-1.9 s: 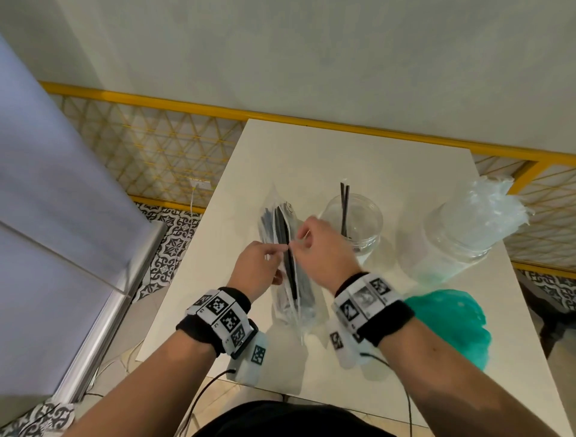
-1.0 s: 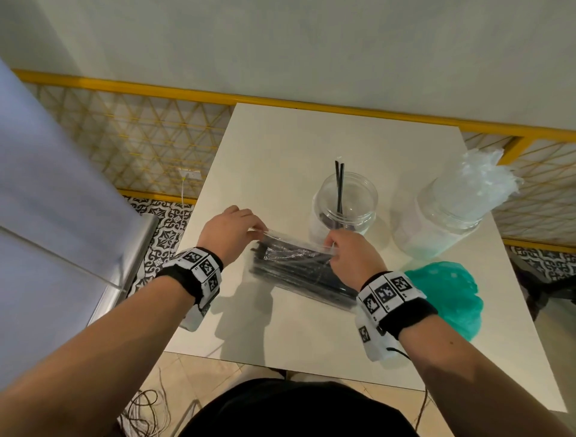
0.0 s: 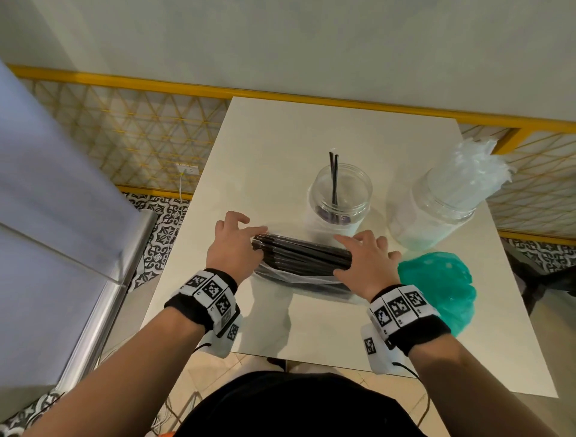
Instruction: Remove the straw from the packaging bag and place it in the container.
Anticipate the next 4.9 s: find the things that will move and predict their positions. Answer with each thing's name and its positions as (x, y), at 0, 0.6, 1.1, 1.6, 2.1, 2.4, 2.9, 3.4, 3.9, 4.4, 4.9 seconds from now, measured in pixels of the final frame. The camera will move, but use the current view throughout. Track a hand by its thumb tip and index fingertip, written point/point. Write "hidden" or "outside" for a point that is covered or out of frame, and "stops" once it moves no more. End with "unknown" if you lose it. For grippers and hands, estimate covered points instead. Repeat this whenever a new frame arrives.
clear plastic packaging bag: (301, 263) (301, 265) (290, 269) (288, 272) (289, 284) (293, 276) (297, 261) (296, 269) (294, 254) stops
bunch of black straws: hidden hidden hidden (283, 266) (282, 247) (287, 240) (301, 224) (315, 219) (428, 91) (361, 147) (343, 175)
left hand: (258, 249)/(265, 228) (270, 279)/(261, 229) (257, 280)/(252, 238) (263, 290)/(255, 241) (261, 276)/(253, 233) (263, 263)/(259, 221) (270, 243)/(269, 199) (261, 251)/(259, 208) (256, 253)/(250, 212) (255, 255)/(250, 212) (257, 252)/(254, 210)
right hand: (337, 267)/(335, 233) (328, 271)/(333, 238) (301, 275)/(300, 244) (301, 275)/(301, 250) (297, 269)/(296, 251) (300, 265)/(295, 250) (298, 253)/(302, 234) (305, 240)/(305, 227) (361, 109)/(374, 110) (330, 155)/(347, 150) (340, 157)/(353, 132)

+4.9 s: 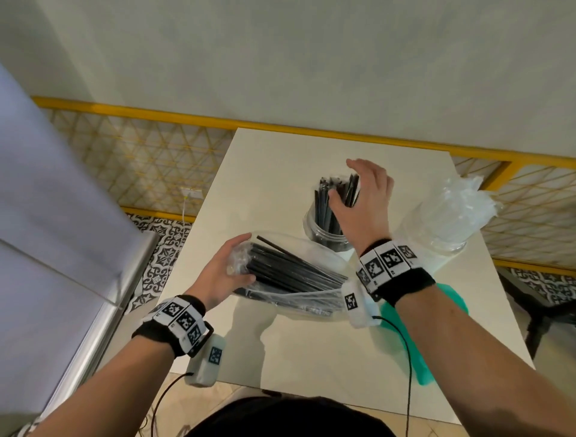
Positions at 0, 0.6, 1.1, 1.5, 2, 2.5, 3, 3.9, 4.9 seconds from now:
clear plastic packaging bag: (290, 278) (282, 279) (283, 288) (291, 274) (293, 272) (295, 273) (294, 273) (282, 273) (284, 272)
bunch of black straws: hidden (283, 267) (299, 252) (379, 149) (354, 190) (347, 198) (339, 199) hidden hidden
bunch of black straws: hidden hidden (287, 281) (287, 281) (287, 281) (287, 281) (287, 281) (276, 271) (276, 269)
left hand: (253, 279)/(251, 238) (255, 283)/(256, 234) (256, 279)/(254, 229) (253, 278)/(251, 231) (253, 278)/(253, 231) (254, 278)/(255, 230) (253, 279)/(254, 232) (253, 284)/(261, 232) (254, 275)/(252, 267)
right hand: (334, 190)/(345, 167) (280, 292)/(291, 261) (289, 268)/(290, 249) (345, 151)/(350, 143) (333, 192)/(351, 188) (326, 204)/(365, 192) (334, 177)/(341, 165) (274, 292)/(273, 250) (273, 293)/(275, 265)

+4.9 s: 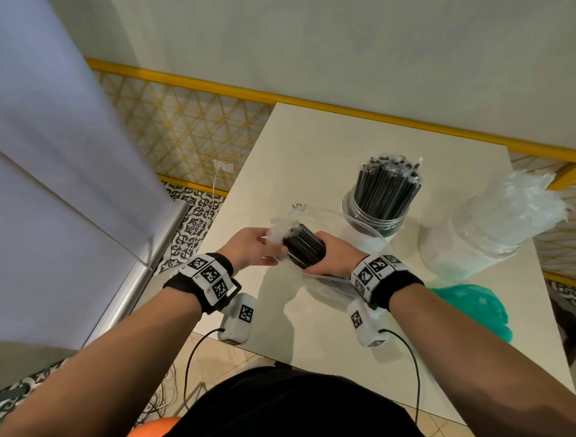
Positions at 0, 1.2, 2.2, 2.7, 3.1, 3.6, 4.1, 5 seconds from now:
clear plastic packaging bag: (320, 252) (360, 254) stops
bunch of black straws: (308, 250) (457, 143) (401, 182) (397, 178) (399, 177) hidden hidden hidden
left hand: (286, 252)/(283, 244) (298, 217)/(293, 195) (365, 212)/(361, 209) (368, 213)/(359, 211) (366, 212)/(361, 212) (368, 212)/(360, 210) (365, 213)/(360, 211) (304, 280)/(320, 228)
right hand: (303, 272)/(306, 245) (415, 128)/(427, 122) (377, 178)/(394, 168) (388, 147)/(398, 104) (373, 166)/(432, 107) (382, 160)/(390, 147) (376, 204)/(390, 162) (341, 294)/(354, 252)

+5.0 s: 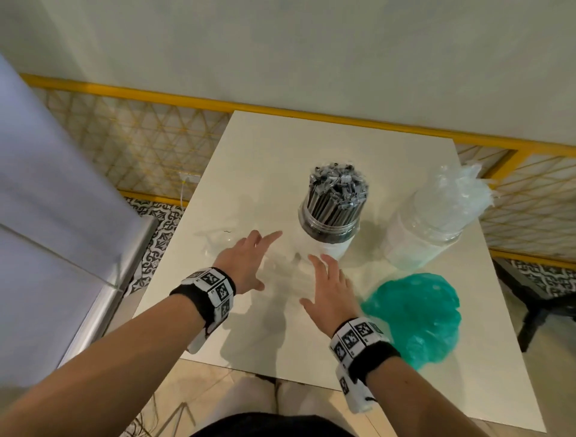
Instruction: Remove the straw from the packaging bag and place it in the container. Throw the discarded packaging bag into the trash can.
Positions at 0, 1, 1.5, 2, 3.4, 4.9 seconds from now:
clear plastic packaging bag: (265, 263) (178, 241) hidden hidden hidden hidden
left hand: (264, 287)/(276, 233) (208, 238)/(190, 231) unknown
right hand: (301, 296)/(311, 253) (224, 301)/(206, 274) unknown

